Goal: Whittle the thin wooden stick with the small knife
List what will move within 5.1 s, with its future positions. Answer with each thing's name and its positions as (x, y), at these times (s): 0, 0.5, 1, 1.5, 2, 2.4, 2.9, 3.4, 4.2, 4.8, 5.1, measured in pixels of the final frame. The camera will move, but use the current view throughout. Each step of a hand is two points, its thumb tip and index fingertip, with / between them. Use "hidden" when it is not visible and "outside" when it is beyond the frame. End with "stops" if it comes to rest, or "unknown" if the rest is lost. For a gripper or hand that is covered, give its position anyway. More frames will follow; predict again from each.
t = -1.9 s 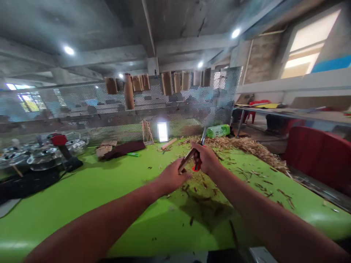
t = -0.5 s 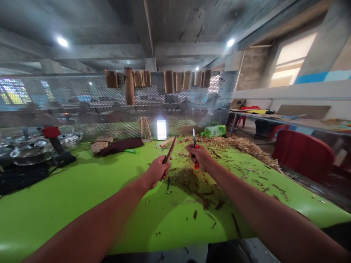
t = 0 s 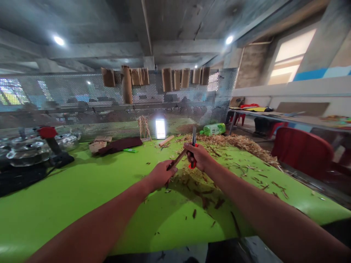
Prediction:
thin wooden stick: (175, 162) (169, 153) (171, 154) (172, 157) (170, 156) (170, 155) (171, 155) (171, 154) (172, 158) (173, 164) (170, 160)
small knife with orange-red handle: (193, 148) (190, 147) (182, 154) (179, 154) (181, 156) (181, 156) (185, 151) (181, 154) (187, 147) (182, 154) (182, 155)
left hand: (178, 169)/(176, 171) (170, 158)/(172, 160) (172, 158)/(173, 164) (176, 161)/(174, 166) (174, 159)/(172, 163) (174, 160)/(171, 165) (173, 162)/(171, 164) (171, 158)/(171, 162) (176, 166)/(179, 164) (175, 167)/(176, 163) (175, 162)/(176, 162)
right hand: (183, 145)/(188, 150) (182, 148)/(185, 151) (177, 157)/(181, 159) (178, 159)/(181, 160) (177, 160)/(181, 161) (177, 161)/(180, 162) (181, 155)/(184, 157) (179, 158)/(181, 160) (193, 148)/(192, 150) (183, 157)/(182, 158) (184, 158)/(182, 159)

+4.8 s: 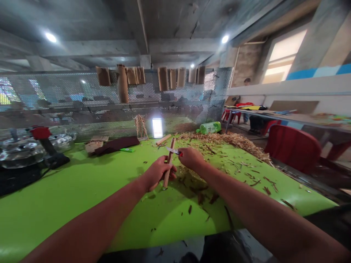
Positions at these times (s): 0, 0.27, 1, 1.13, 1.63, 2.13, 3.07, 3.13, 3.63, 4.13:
thin wooden stick: (169, 162) (167, 159) (166, 162) (172, 169) (164, 165) (173, 170) (175, 176) (172, 171) (163, 171) (168, 177)
small knife with orange-red handle: (179, 153) (178, 154) (181, 149) (202, 140) (177, 153) (206, 139) (209, 138) (213, 139) (177, 154) (197, 142)
left hand: (171, 165)/(172, 161) (172, 161)/(173, 160) (173, 161)/(174, 162) (177, 165)/(179, 166) (172, 161)/(170, 162) (178, 165)/(179, 164) (180, 166)/(182, 165) (178, 165)/(180, 165) (171, 159)/(170, 162) (176, 162)/(178, 164)
right hand: (180, 156)/(179, 156) (180, 156)/(179, 157) (186, 149)/(186, 150) (201, 146)/(200, 146) (179, 156)/(178, 157) (203, 144)/(201, 144) (205, 143)/(205, 145) (206, 142)/(205, 144) (178, 155)/(177, 157) (197, 147)/(196, 148)

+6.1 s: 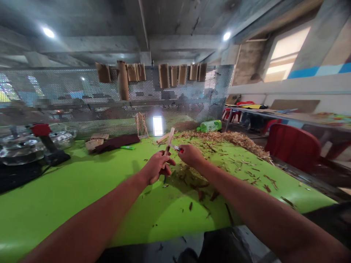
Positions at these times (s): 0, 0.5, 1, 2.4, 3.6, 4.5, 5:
thin wooden stick: (167, 149) (168, 150) (182, 159) (180, 152) (180, 152) (168, 152) (169, 150)
small knife with orange-red handle: (179, 149) (175, 155) hidden (212, 136) (206, 135) (182, 148) (176, 152)
left hand: (171, 157)/(171, 157) (172, 157)/(168, 162) (180, 164)/(181, 167) (181, 164)/(183, 165) (181, 164)/(183, 164) (175, 157)/(173, 157) (172, 157)/(172, 160)

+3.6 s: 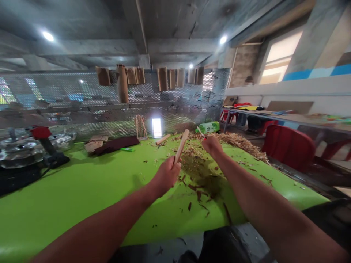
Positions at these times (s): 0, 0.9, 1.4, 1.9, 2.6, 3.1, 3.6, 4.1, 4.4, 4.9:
thin wooden stick: (179, 153) (168, 153) (168, 152) (194, 171) (172, 152) (195, 169) (174, 162) (170, 160) (167, 157) (177, 158)
small knife with orange-red handle: (205, 137) (181, 149) (175, 154) (176, 153) (178, 151) (206, 137) (191, 143) (182, 146) (176, 153) (189, 142)
left hand: (180, 165)/(182, 165) (174, 158)/(172, 159) (171, 159)/(171, 161) (187, 174)/(190, 174) (175, 160)/(174, 163) (191, 176)/(192, 178) (178, 165)/(179, 164) (177, 161)/(177, 162) (173, 159)/(171, 160) (181, 164)/(182, 165)
right hand: (203, 142)/(201, 143) (178, 150)/(179, 153) (178, 154)/(179, 156) unknown

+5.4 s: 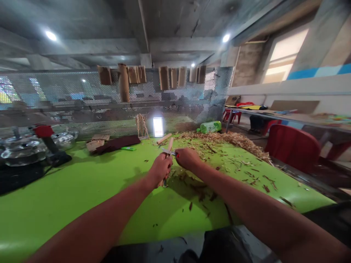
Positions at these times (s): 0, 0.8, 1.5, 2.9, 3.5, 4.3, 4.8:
thin wooden stick: (168, 156) (181, 161) (167, 154) (174, 162) (174, 162) (169, 149) (185, 158)
small knife with orange-red handle: (175, 153) (204, 139) (176, 153) (191, 142) (194, 141) (176, 153) (203, 137)
left hand: (172, 158)/(170, 161) (185, 166)/(188, 165) (174, 158)/(171, 156) (181, 163)/(180, 166) (180, 163)/(179, 165) (172, 155)/(170, 160) (183, 164)/(184, 167)
right hand: (177, 156)/(176, 158) (203, 143)/(202, 144) (179, 156)/(178, 157) (182, 141)/(185, 144) (185, 137)/(185, 141) (180, 154)/(179, 156) (201, 143)/(200, 143)

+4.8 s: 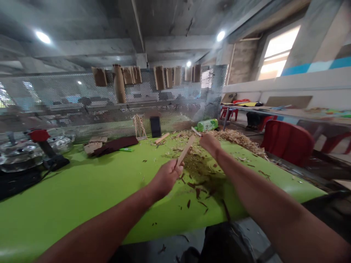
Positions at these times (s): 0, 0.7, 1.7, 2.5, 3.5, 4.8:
thin wooden stick: (182, 156) (164, 148) (167, 154) (158, 152) (168, 163) (165, 148)
small knife with orange-red handle: (201, 136) (172, 154) (207, 139) (192, 142) (191, 139) (172, 154)
left hand: (180, 163)/(182, 165) (167, 155)/(165, 160) (168, 157)/(172, 157) (160, 155)/(164, 156) (167, 160)/(172, 162) (171, 156)/(169, 157)
right hand: (198, 141)/(197, 142) (175, 156)/(175, 158) (195, 135)/(196, 139) (182, 143)/(185, 146) (182, 142)/(185, 144) (177, 155)/(177, 157)

